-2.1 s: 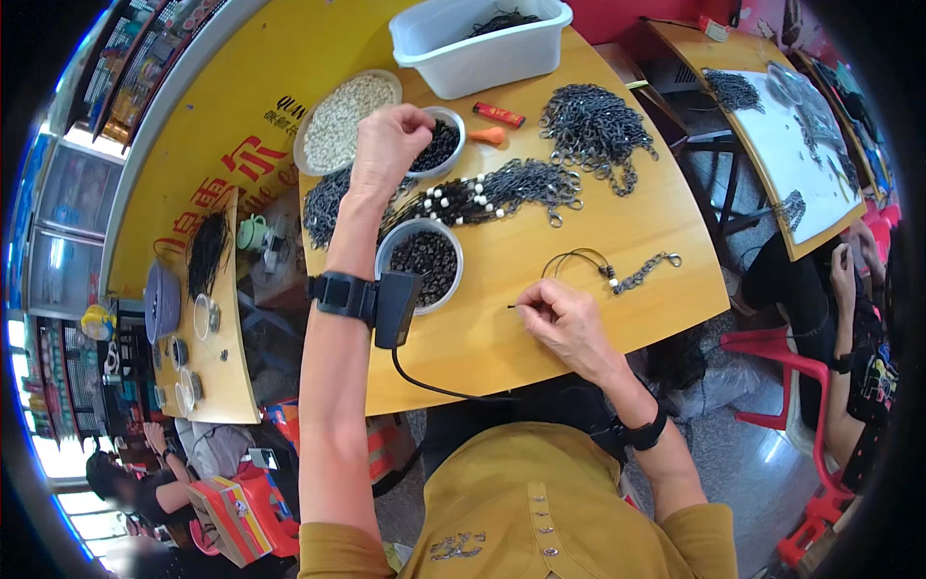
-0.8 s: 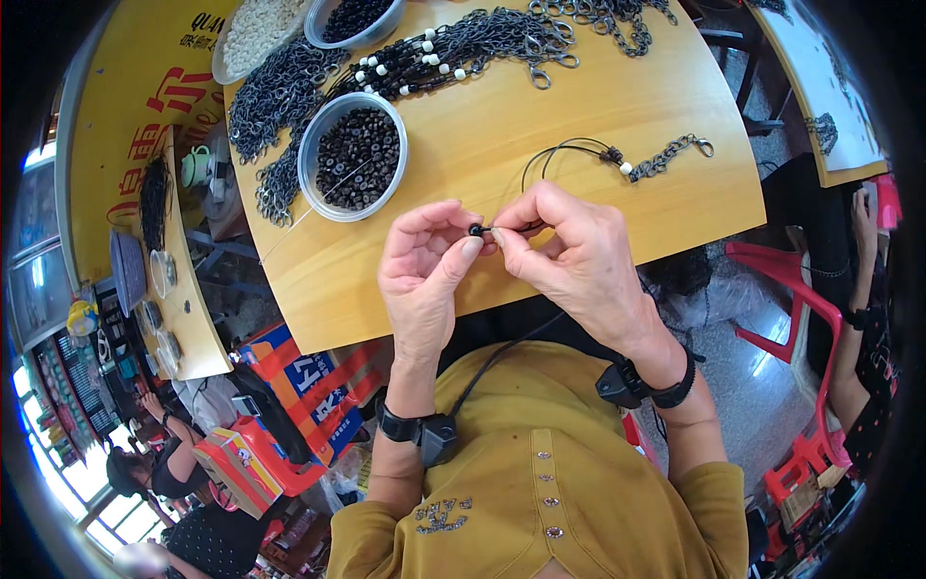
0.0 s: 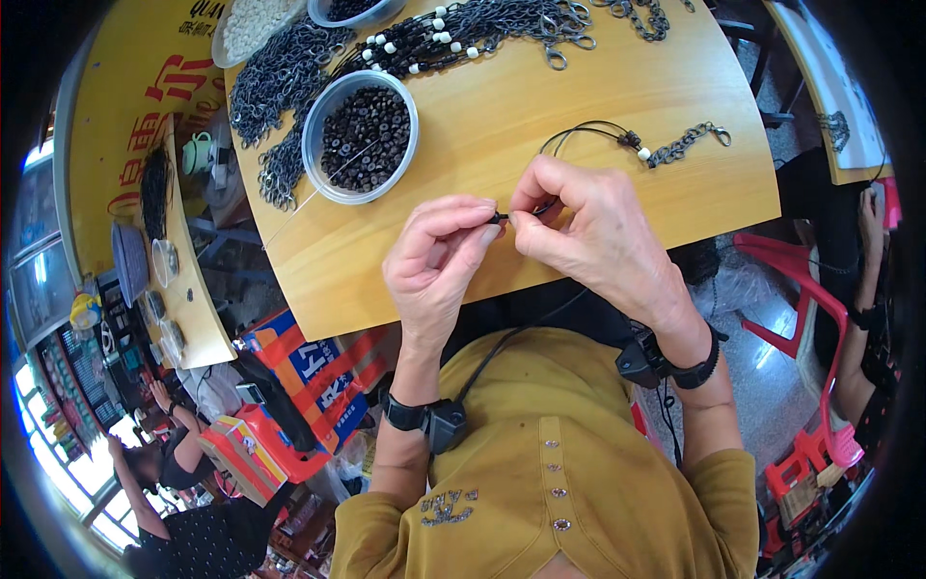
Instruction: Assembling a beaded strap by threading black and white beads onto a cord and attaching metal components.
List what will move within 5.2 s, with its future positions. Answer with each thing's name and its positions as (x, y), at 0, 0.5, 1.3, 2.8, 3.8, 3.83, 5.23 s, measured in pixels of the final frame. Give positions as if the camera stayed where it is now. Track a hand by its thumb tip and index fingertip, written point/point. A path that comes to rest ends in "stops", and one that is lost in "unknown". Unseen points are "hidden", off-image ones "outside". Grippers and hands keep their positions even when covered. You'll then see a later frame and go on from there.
left hand: (487, 234)/(483, 213) (486, 235)/(481, 211) (483, 233)/(473, 213) (475, 223)/(455, 193) (484, 229)/(479, 208) stops
right hand: (520, 222)/(533, 211) (517, 213)/(526, 207) (508, 215)/(512, 216) (511, 221)/(523, 214) stops

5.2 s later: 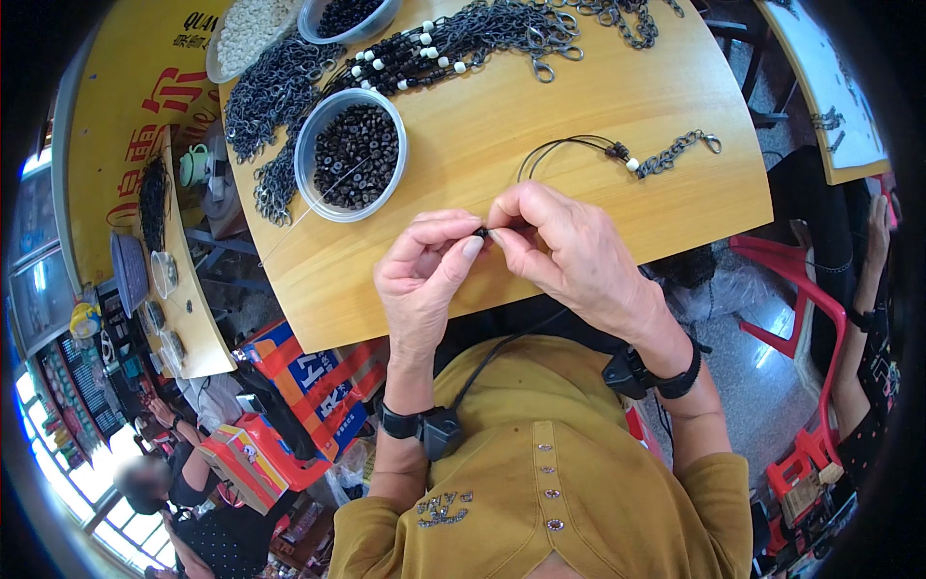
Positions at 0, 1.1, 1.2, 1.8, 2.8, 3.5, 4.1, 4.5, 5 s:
black cord strap with metal chain and clasp: (606, 145) (605, 147) (605, 146) (604, 148) (602, 148) (596, 161) (598, 182) (596, 173) (596, 171)
round black bead: (480, 233) (486, 231) (485, 231) (491, 234) (489, 235) (496, 223) (564, 160) stops
left hand: (471, 245)/(465, 221) (476, 243)/(472, 223) (476, 243)/(472, 223) (482, 245)/(478, 225) (482, 249)/(475, 227) (436, 242)/(434, 231) (461, 248)/(452, 217) (460, 245)/(460, 223) (492, 225)/(491, 212)
right hand: (499, 238)/(508, 224) (513, 229)/(512, 216) (513, 229)/(512, 216) (508, 238)/(510, 227) (508, 234)/(508, 234) (505, 239)/(507, 219) (479, 241)/(478, 238) (490, 238)/(493, 235) (518, 219)/(513, 215)

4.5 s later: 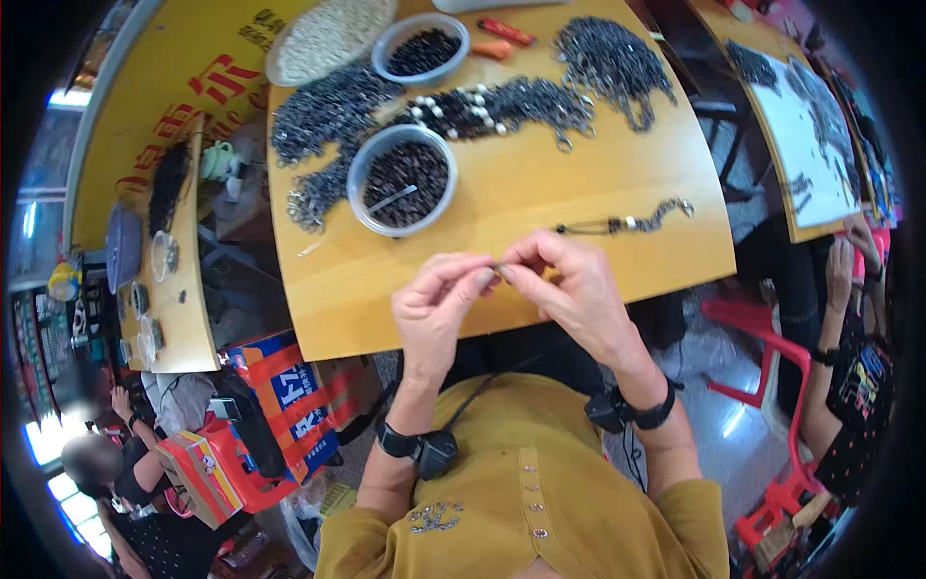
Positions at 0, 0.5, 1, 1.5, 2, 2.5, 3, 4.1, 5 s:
black cord strap with metal chain and clasp: (598, 227) (598, 225) (604, 210) (610, 216) (609, 219) (609, 221) hidden (610, 223) (608, 217)
left hand: (479, 276)/(482, 258) (511, 261)/(511, 250) (344, 295)/(368, 290) (289, 78)/(290, 72) (305, 77)/(309, 67) (319, 57)/(321, 50) (340, 66)/(343, 59) (350, 53)/(358, 41) (352, 54)/(358, 47)
right hand: (511, 269)/(511, 268) (534, 257)/(528, 255) (532, 252)/(534, 253) (537, 271)/(542, 267) (535, 278)/(539, 273) (533, 279)/(537, 273) unknown

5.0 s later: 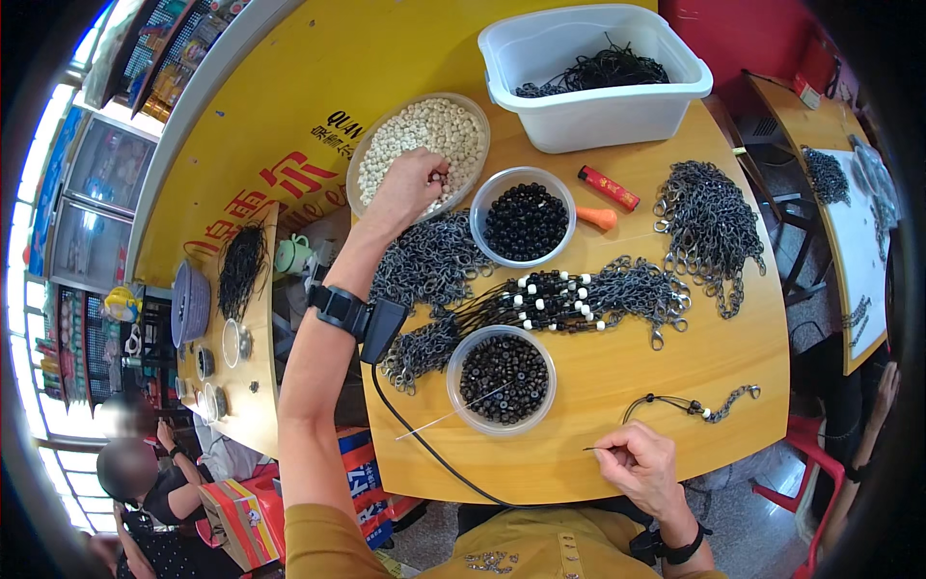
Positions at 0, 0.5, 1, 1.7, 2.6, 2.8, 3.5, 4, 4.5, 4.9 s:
black cord strap with metal chain and clasp: (680, 404) (680, 405) (684, 424) (703, 450) (699, 439) (699, 439) (691, 433) (690, 435) (659, 448) (690, 447)
white bead: hidden (378, 165) (529, 557) (616, 469) (616, 468) (616, 468) (617, 476) (618, 475) (632, 465) (645, 457)
left hand: (437, 180)/(443, 171) (380, 170)/(383, 160) (513, 508)/(534, 486) (588, 450)/(597, 428) (592, 452)/(599, 434) (592, 451)/(600, 432) (597, 460)/(595, 439) (593, 461)/(598, 442) (552, 448)/(557, 439) (566, 443)/(569, 435)

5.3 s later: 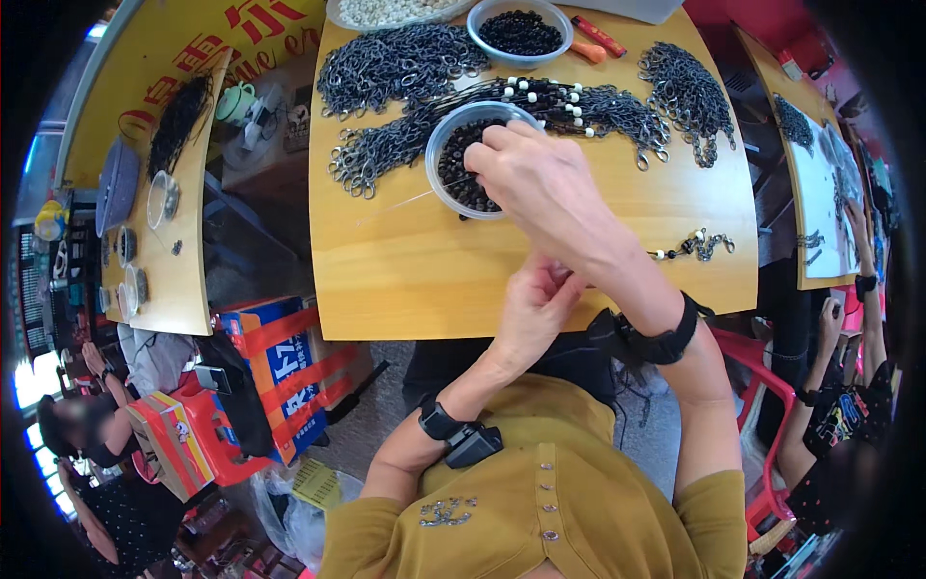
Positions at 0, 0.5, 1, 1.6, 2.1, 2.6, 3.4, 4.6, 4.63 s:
long thin beading needle: (427, 194) (561, 159) (582, 143) (599, 136) (597, 124) (593, 121) (583, 126) (578, 153) (580, 153)
small dark ring bead: (463, 217) (463, 217) (463, 217) (461, 224) (453, 237) (442, 228) (426, 236) hidden hidden
left hand: (582, 273)/(578, 247) (590, 273)/(594, 254) (461, 243)/(456, 235) (467, 234)/(458, 226) (458, 251)/(448, 241) (447, 241)/(437, 231) (428, 244)/(425, 236) (495, 254)/(484, 245) (496, 254)/(484, 245)
right hand: (485, 170)/(488, 165) (520, 181)/(521, 172) (534, 174)/(538, 169) (530, 151)/(532, 143) (531, 138)/(534, 131) (526, 131)/(530, 126) (521, 135)/(524, 131) (511, 163)/(519, 160) (510, 166)/(517, 162)

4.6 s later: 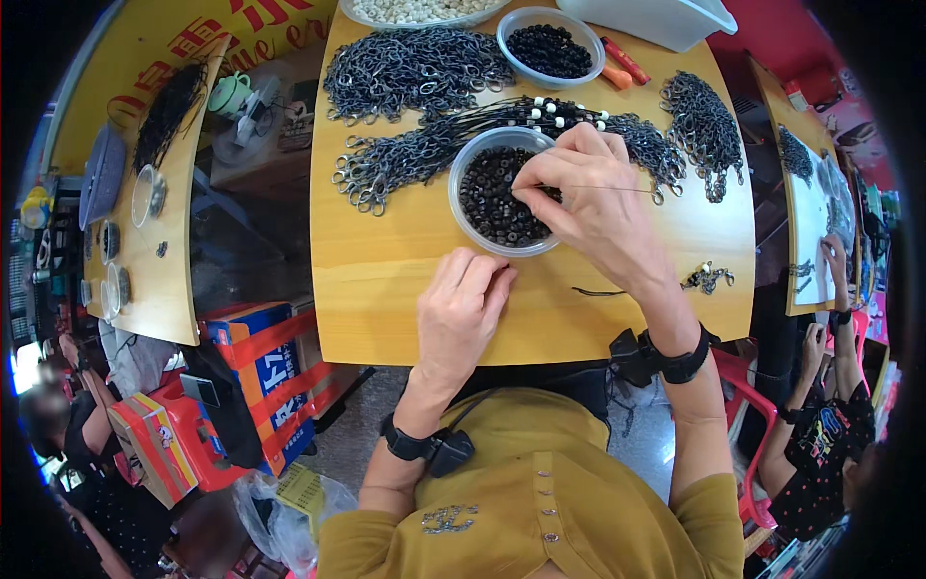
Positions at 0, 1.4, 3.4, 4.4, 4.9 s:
black cord strap with metal chain and clasp: (689, 282) (689, 282) (677, 300) (739, 317) (737, 294)
long thin beading needle: (608, 187) (602, 199) (721, 308) (736, 354) (731, 328)
pair of dark ring beads: hidden hidden (640, 273) (684, 314) (664, 303)
left hand: (509, 277)/(498, 268) (503, 262)/(490, 263) (558, 299)/(561, 283) (647, 300)/(636, 254) (627, 299)/(634, 285)
right hand: (534, 192)/(541, 188) (521, 199)/(525, 189) (651, 282)/(657, 279) (691, 324)/(695, 322) (673, 310)/(675, 307)

